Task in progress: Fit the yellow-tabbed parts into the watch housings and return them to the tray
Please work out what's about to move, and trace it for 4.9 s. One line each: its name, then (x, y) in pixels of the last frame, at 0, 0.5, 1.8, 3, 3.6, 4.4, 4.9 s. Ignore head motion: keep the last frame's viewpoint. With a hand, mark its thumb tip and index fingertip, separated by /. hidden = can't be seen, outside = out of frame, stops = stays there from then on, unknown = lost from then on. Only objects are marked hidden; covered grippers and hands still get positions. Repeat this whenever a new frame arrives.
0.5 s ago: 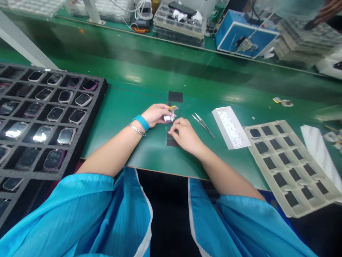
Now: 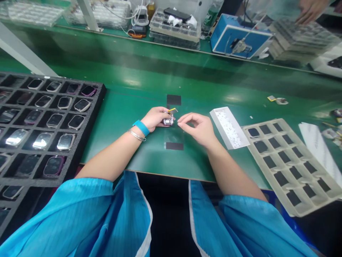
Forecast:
purple watch housing with yellow-tabbed part: (169, 121) (172, 123) (174, 124) (178, 119) (131, 93) hidden hidden
left hand: (172, 117)/(173, 114) (177, 119)/(178, 117) (178, 122)/(179, 118) (184, 124)/(184, 122) (132, 92)/(136, 87) unknown
right hand: (178, 123)/(182, 125) (176, 120)/(181, 120) (179, 117)/(177, 118) (170, 126)/(169, 112) (178, 117)/(181, 107) (209, 94)/(202, 105) (267, 90)/(276, 92)

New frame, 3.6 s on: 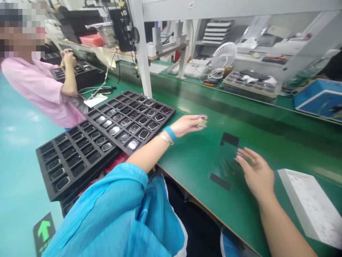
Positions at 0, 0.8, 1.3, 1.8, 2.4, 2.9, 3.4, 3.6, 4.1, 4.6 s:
silver watch housing with yellow-tabbed part: outside outside outside outside (253, 152) (253, 153) stops
right hand: (236, 156)/(241, 148) (287, 149)/(273, 157) outside outside (243, 159)/(245, 152) (243, 159)/(238, 157) stops

